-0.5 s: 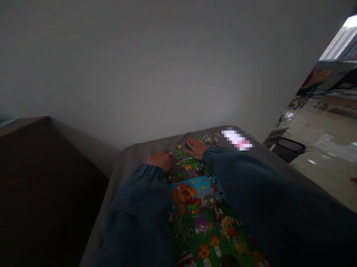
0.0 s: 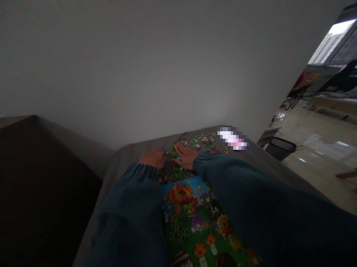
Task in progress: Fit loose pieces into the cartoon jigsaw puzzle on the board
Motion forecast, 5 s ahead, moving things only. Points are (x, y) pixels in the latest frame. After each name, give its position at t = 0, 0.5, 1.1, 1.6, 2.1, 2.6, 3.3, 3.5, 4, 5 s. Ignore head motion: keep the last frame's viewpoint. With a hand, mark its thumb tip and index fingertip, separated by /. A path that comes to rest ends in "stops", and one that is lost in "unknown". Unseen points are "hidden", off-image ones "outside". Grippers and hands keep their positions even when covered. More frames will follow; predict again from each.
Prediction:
pile of loose jigsaw pieces: (180, 157) (180, 154) (183, 153) (184, 155) (185, 154) (191, 152) stops
sky-blue jigsaw piece: hidden hidden hidden (195, 162) (195, 162) (195, 162) (185, 181) (185, 181) (190, 180) (193, 183)
right hand: (170, 160)/(175, 148) (168, 158)/(170, 148) (191, 164)/(186, 153) (196, 155)/(190, 146) (199, 161)/(193, 151) (194, 167)/(191, 161) (187, 183)/(183, 182) (187, 183)/(182, 183) (192, 181)/(189, 181) (193, 187)/(192, 184)

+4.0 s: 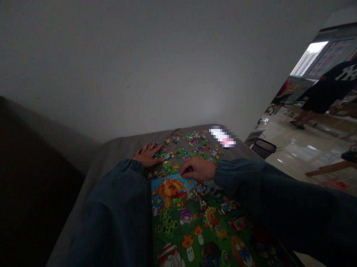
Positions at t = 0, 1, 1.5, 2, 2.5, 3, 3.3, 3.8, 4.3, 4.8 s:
blue jigsaw piece with yellow detail: hidden hidden hidden hidden hidden hidden hidden hidden (209, 158) (199, 164)
right hand: (183, 177)/(180, 177) (183, 183)/(183, 180) (182, 168)/(177, 162) (184, 166)/(180, 161) (205, 148)/(201, 146) (211, 157)/(206, 153) (213, 161)/(208, 157) (211, 161)/(208, 157) (210, 163)/(206, 157) (201, 163)/(197, 162)

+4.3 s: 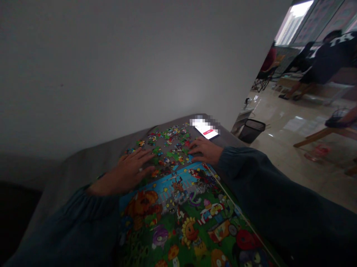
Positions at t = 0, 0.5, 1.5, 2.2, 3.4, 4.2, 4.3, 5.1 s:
blue jigsaw piece with yellow detail: (190, 157) (174, 170) (167, 186) (169, 179) (167, 181) (166, 186) stops
left hand: (155, 167)/(155, 156) (160, 187)/(160, 159) (157, 189)/(158, 161) unknown
right hand: (191, 162)/(188, 155) (177, 169)/(173, 168) (167, 195)/(162, 188) (181, 202)/(168, 175) (183, 205)/(168, 175) (172, 209)/(166, 199) (172, 209)/(166, 200) (166, 198)/(160, 186)

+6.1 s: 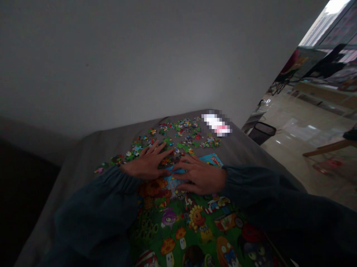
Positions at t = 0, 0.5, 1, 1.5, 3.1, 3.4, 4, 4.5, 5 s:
left hand: (171, 173)/(172, 150) (171, 172)/(172, 149) (146, 146)/(146, 136) (150, 162)/(149, 158) (151, 150)/(151, 144) unknown
right hand: (178, 191)/(172, 179) (179, 188)/(173, 177) (178, 181)/(172, 167) (188, 159)/(182, 154) (194, 154)/(188, 149) (194, 153)/(188, 149) (193, 153)/(188, 148) (202, 138)/(196, 134) (200, 145)/(195, 141)

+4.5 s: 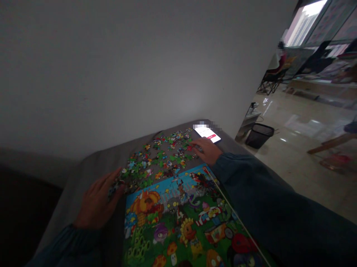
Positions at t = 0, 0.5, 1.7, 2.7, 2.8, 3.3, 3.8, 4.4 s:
orange-red jigsaw piece: hidden hidden (116, 180) (113, 179) (125, 183) (161, 208) stops
left hand: (122, 185)/(121, 169) (123, 189)/(125, 178) (116, 189)/(112, 177) (114, 177)/(111, 176) (125, 182)/(122, 183) (159, 210)/(163, 208) (160, 210)/(162, 200) (145, 199)/(149, 188)
right hand: (193, 149)/(188, 146) (193, 155)/(187, 153) (192, 161)/(186, 156) stops

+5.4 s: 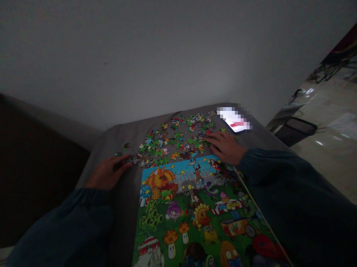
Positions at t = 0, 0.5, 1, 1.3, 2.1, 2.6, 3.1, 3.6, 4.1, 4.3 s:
pale blue-gray jigsaw piece: (125, 163) (125, 161) (139, 160) (145, 160) (176, 176) (162, 175) (162, 175) (162, 175) (167, 182) (167, 181)
dark gray patterned jigsaw piece: (135, 159) (135, 159) (145, 160) (151, 161) (185, 176) (187, 176) (186, 185) stops
left hand: (132, 163)/(132, 157) (133, 162)/(128, 161) (150, 162)/(146, 157) (153, 162)/(145, 159) (185, 183)/(181, 180) (171, 177)/(169, 174) (171, 177)/(169, 172) (172, 178)/(170, 173) (176, 184)/(175, 181) (176, 183)/(175, 180)
right hand: (211, 146)/(204, 140) (211, 146)/(204, 139) (211, 146)/(204, 139) (211, 146)/(204, 139) (186, 188)/(175, 176) (191, 178)/(181, 176) (188, 185)/(189, 186) (186, 185)/(191, 183) (200, 189)/(188, 176) (199, 186)/(189, 173)

